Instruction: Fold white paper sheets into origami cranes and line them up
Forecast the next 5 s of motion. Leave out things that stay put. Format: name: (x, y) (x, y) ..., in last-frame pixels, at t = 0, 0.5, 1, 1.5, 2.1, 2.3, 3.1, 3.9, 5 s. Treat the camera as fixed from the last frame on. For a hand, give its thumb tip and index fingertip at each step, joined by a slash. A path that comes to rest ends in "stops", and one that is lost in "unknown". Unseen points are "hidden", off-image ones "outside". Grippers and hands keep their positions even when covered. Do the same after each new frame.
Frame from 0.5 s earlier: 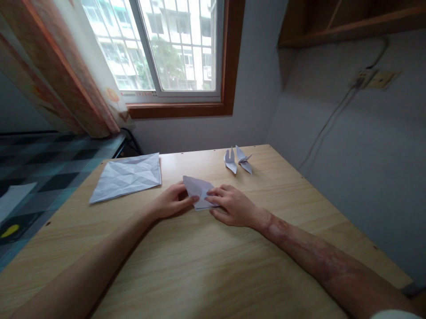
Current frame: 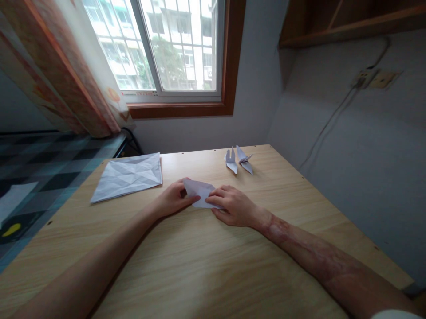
white folded origami paper: (202, 193) (206, 200) (201, 202) (201, 203) (209, 196) (208, 193) (206, 209) (208, 198) (211, 201)
left hand: (200, 198)/(194, 199) (201, 196)/(197, 199) (200, 190)/(200, 199) (197, 190)/(196, 180) (199, 195)/(201, 195) (201, 197)/(198, 196) (201, 202)/(206, 201) (207, 214)/(204, 198) (206, 208)/(209, 197)
right hand: (213, 211)/(205, 206) (217, 197)/(212, 192) (211, 213)/(203, 208) (211, 234)/(202, 209) (216, 196)/(215, 199) (219, 189)/(217, 189) (212, 214)/(209, 208) (214, 201)/(215, 186) (222, 193)/(220, 190)

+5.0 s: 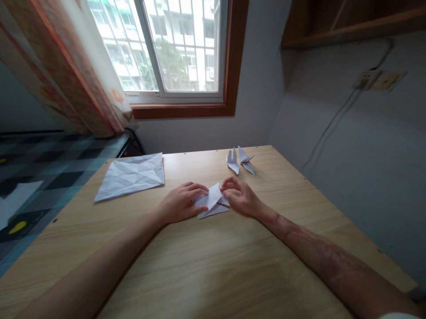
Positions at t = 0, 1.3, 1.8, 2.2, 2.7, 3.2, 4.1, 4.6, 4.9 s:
white folded origami paper: (212, 201) (208, 192) (204, 193) (206, 192) (203, 195) (202, 198) (202, 196) (203, 198) (207, 198)
left hand: (207, 208)/(211, 197) (203, 196)/(200, 200) (200, 190)/(197, 197) (201, 191)/(198, 197) (202, 193)/(198, 194) (200, 191)/(193, 193) (190, 185)/(193, 183) (198, 189)/(197, 192) (200, 195)/(201, 196)
right hand: (224, 193)/(222, 190) (214, 209)/(204, 196) (216, 209)/(206, 200) (215, 206)/(211, 182) (216, 208)/(205, 194) (214, 210)/(204, 196) (216, 207)/(207, 200) (215, 209)/(207, 206) (219, 203)/(213, 203)

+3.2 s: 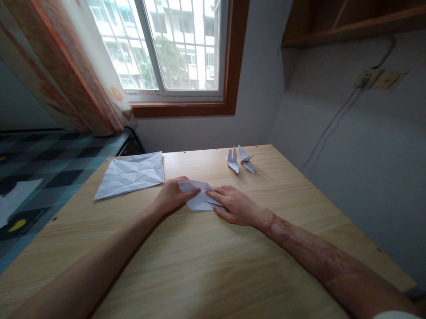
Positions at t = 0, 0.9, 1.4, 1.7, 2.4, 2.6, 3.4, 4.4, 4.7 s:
white folded origami paper: (202, 197) (202, 195) (203, 197) (207, 197) (209, 198) stops
left hand: (200, 190)/(193, 192) (190, 184)/(193, 182) (197, 188)/(197, 190) (200, 193)/(201, 195) (204, 199)/(204, 202) (203, 199)/(207, 201) (204, 201)/(208, 202) (203, 203)/(209, 200) (203, 201)/(209, 196)
right hand: (214, 209)/(204, 195) (216, 206)/(207, 199) (215, 208)/(207, 205) (219, 202)/(213, 202) (216, 199)/(214, 200) (216, 200)/(210, 190) (217, 200)/(208, 195) (215, 202)/(210, 200) (218, 197)/(213, 196)

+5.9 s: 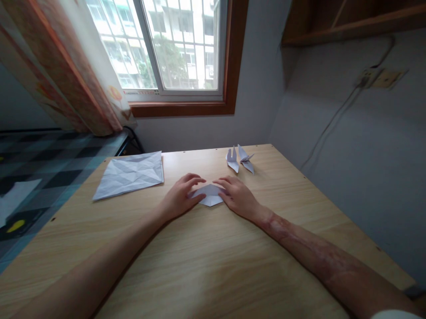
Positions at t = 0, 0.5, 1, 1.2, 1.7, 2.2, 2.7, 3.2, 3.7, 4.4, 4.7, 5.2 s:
white folded origami paper: (210, 195) (211, 197) (210, 195) (210, 196) (212, 195) (210, 197) (210, 197) (209, 197) (210, 197) (206, 196) (206, 183) (208, 188)
left hand: (204, 194)/(207, 186) (208, 206)/(211, 200) (207, 200)/(207, 203) (206, 199)/(209, 198) (206, 202)/(210, 203) (206, 201)/(209, 195) (207, 202)/(210, 202) (207, 202)/(210, 202) (205, 195)/(209, 195) (204, 195)/(206, 194) (196, 180)/(190, 170) (207, 187)/(197, 186)
right hand: (220, 193)/(212, 185) (218, 197)/(211, 197) (214, 202)/(213, 203) (216, 199)/(213, 199) (216, 199)/(209, 188) (216, 203)/(209, 195) (215, 202)/(207, 201) (213, 202)/(209, 203) (217, 193)/(213, 195) (208, 195)/(211, 195) (212, 185)/(216, 186) (209, 189)/(214, 185)

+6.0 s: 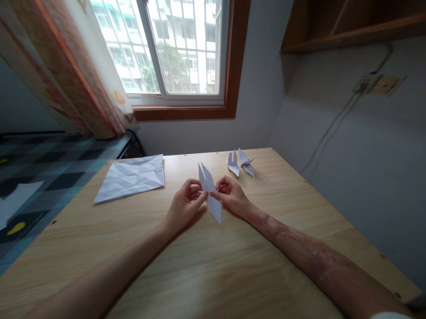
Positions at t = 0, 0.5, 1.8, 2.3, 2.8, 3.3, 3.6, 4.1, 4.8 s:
left hand: (210, 192)/(203, 189) (211, 193)/(208, 193) (206, 188)/(201, 179) (206, 189)/(206, 186) (213, 196)/(210, 190) (212, 198)/(211, 185) (209, 195)/(211, 185) (210, 193)/(208, 189) (209, 191)/(206, 188)
right hand: (209, 193)/(218, 189) (209, 193)/(217, 189) (208, 199)/(207, 178) (208, 196)/(212, 186) (211, 190)/(211, 189) (215, 187)/(215, 184) (216, 189)/(213, 184) (214, 194)/(211, 189) (210, 190)/(216, 188)

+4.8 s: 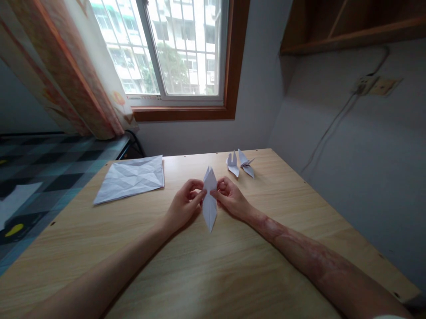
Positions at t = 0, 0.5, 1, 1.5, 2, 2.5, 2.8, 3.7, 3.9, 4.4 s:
left hand: (209, 192)/(206, 189) (204, 188)/(202, 184) (210, 194)/(208, 192) (206, 190)/(204, 191) (208, 189)/(206, 193) (209, 192)/(205, 189) (209, 193)/(207, 193) (210, 192)/(210, 198) (208, 191)/(208, 193) (207, 189)/(207, 193)
right hand: (210, 191)/(216, 188) (207, 200)/(206, 183) (209, 192)/(209, 192) (206, 195)/(208, 197) (207, 196)/(210, 201) (207, 200)/(207, 204) (207, 199)/(211, 206) (210, 193)/(213, 185) (212, 194)/(207, 185) (214, 200)/(206, 184)

